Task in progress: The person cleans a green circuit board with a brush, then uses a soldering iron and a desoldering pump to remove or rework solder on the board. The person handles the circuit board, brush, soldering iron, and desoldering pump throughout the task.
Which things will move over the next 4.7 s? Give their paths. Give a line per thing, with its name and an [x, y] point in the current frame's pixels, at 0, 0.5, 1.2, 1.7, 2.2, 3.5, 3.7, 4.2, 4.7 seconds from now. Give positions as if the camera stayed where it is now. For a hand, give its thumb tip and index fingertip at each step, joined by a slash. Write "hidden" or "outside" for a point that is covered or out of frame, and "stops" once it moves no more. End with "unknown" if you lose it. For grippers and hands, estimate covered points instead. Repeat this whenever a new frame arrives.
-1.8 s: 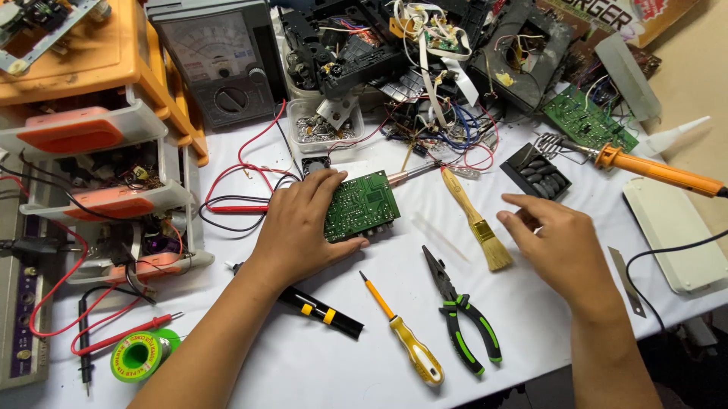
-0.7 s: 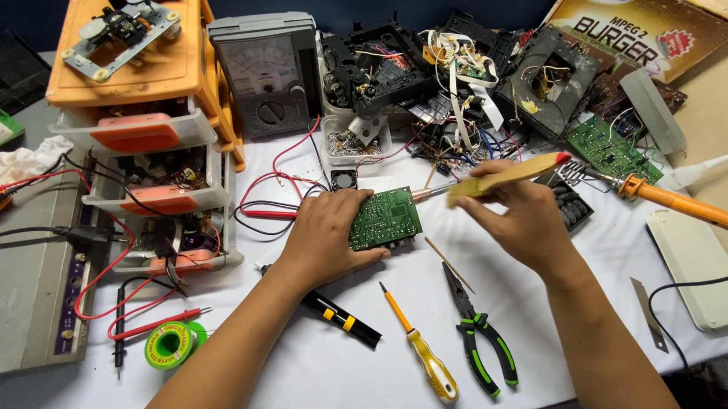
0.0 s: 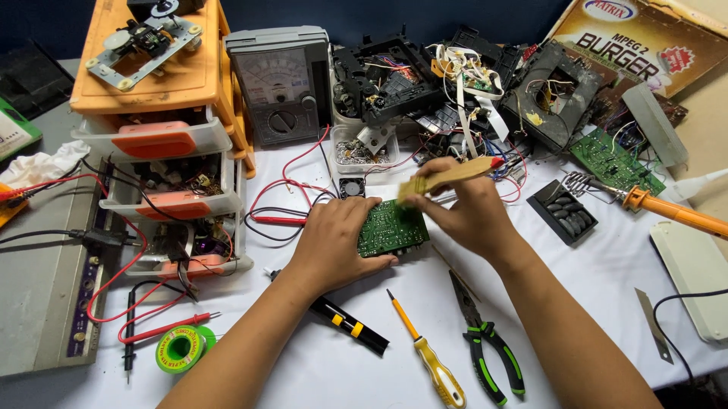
wooden brush with red tip: [448, 176] [438, 173] [455, 173] [445, 166] [413, 175] [451, 173] [450, 185] [443, 193] [443, 192]
right hand: [409, 197]/[416, 181] [406, 186]/[415, 179] [413, 190]/[421, 176] [405, 180]/[408, 166] [401, 183]/[392, 167] [411, 186]/[417, 168] [415, 215]/[418, 192] [406, 209]/[412, 192] [414, 201]/[416, 186]

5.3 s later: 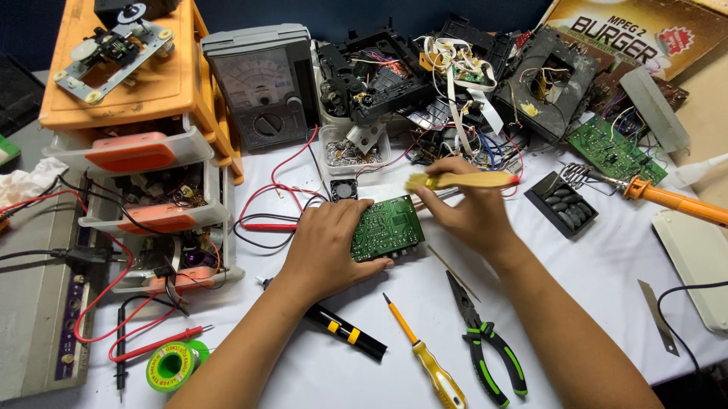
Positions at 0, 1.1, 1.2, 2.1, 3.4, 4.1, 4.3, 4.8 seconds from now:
wooden brush with red tip: [461, 181] [445, 193] [437, 194] [449, 188] [454, 183] [469, 182] [435, 196] [432, 181]
right hand: [419, 190]/[424, 176] [408, 204]/[422, 198] [407, 207]/[418, 202] [406, 204]/[422, 199] [430, 191]/[442, 188] [418, 199]/[431, 180] [400, 206]/[402, 187] [400, 216]/[397, 193]

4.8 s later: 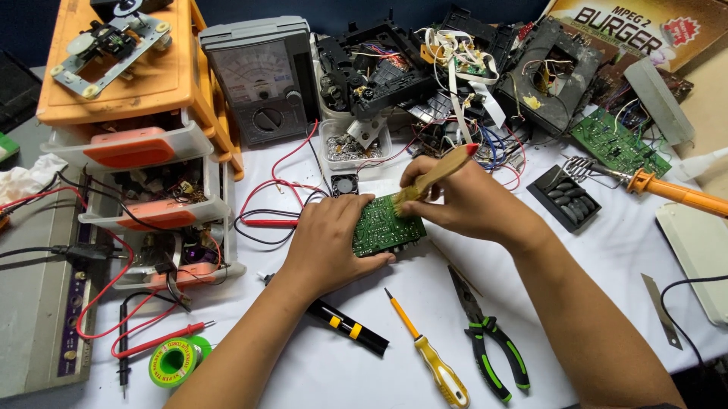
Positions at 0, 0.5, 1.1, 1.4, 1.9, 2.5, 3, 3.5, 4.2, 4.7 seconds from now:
wooden brush with red tip: [435, 175] [437, 168] [436, 169] [411, 168] [452, 177] [404, 186] [388, 197] [390, 207] [395, 180] [400, 183]
left hand: [388, 258]/[371, 195] [388, 259]/[372, 195] [387, 258]/[371, 194] [387, 258]/[370, 195] [392, 261]/[366, 192] [383, 253]/[363, 202] stops
right hand: [402, 211]/[399, 188] [400, 201]/[397, 182] [399, 204]/[400, 182] [395, 177]/[395, 164] [415, 204]/[412, 180] [380, 190]/[377, 180] [374, 194]/[371, 184] [377, 201]/[375, 196] [372, 188]/[378, 182] [369, 198]/[375, 191]

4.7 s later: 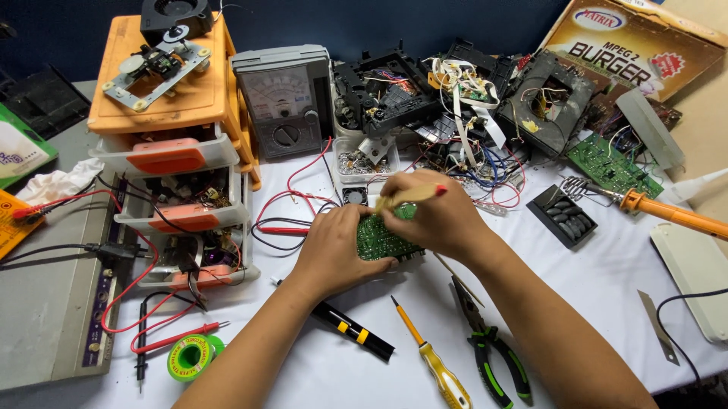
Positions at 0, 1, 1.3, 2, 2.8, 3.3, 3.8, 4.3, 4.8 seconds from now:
right hand: [380, 209]/[386, 203] [382, 208]/[388, 201] [383, 210]/[386, 201] [392, 210]/[398, 201] [392, 197]/[389, 184] [397, 199]/[400, 189] [393, 209]/[395, 200] [388, 205]/[392, 197] [384, 207]/[389, 198]

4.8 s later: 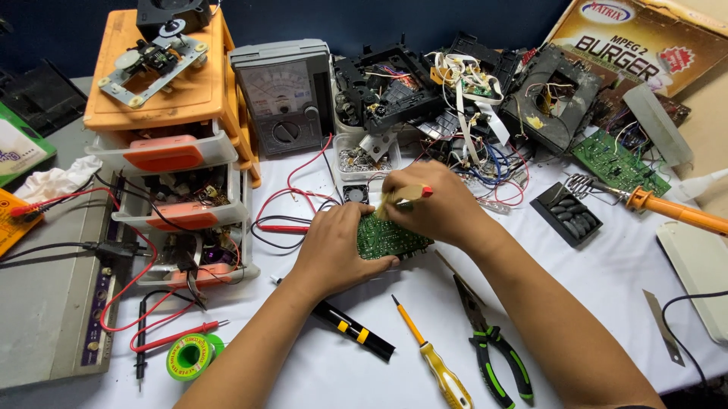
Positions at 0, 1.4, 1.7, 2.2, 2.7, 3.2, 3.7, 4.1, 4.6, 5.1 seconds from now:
green circuit board: [394, 233] [394, 231] [390, 231] [391, 231] [393, 231] [394, 232] [391, 233] [388, 234] [377, 249] [384, 238]
wooden brush with red tip: [404, 195] [425, 193] [423, 223] [442, 230] [471, 223] [496, 218] [488, 223] [426, 211] [383, 224] [498, 180]
left hand: [392, 262]/[368, 213] [391, 261]/[368, 212] [392, 262]/[369, 212] [394, 260]/[370, 210] [392, 260]/[371, 210] [396, 245]/[374, 185] [362, 280]/[349, 208] [366, 277]/[344, 212] [364, 262]/[352, 224] [377, 284]/[351, 216]
right hand: [383, 204]/[388, 195] [401, 197]/[404, 192] [400, 227]/[402, 216] [417, 233]/[424, 226] [449, 227]/[453, 220] [461, 215]/[467, 197] [449, 218]/[449, 196] [392, 225]/[386, 202] [364, 243]/[359, 236] [450, 186]/[446, 178]

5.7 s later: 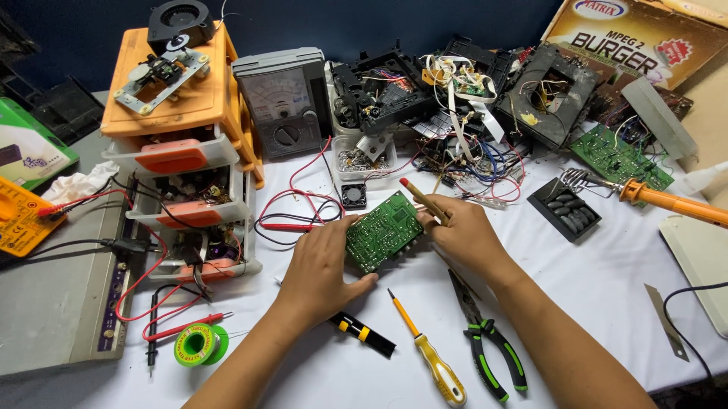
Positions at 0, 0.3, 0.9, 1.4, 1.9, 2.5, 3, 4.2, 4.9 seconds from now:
wooden brush with red tip: [427, 203] [432, 201] [436, 194] [423, 198] [498, 178] [372, 205] [369, 209] [394, 198] [393, 212]
left hand: [370, 279]/[354, 215] [361, 264]/[354, 202] [358, 258]/[352, 197] [354, 259]/[351, 199] [361, 259]/[349, 201] stops
right hand: [418, 216]/[413, 200] [426, 222]/[418, 203] [426, 212]/[419, 201] [431, 211]/[414, 191] [450, 169]/[433, 178] [354, 210]/[350, 206] [356, 213]/[348, 211] [368, 215]/[359, 212] [368, 242]/[358, 228]

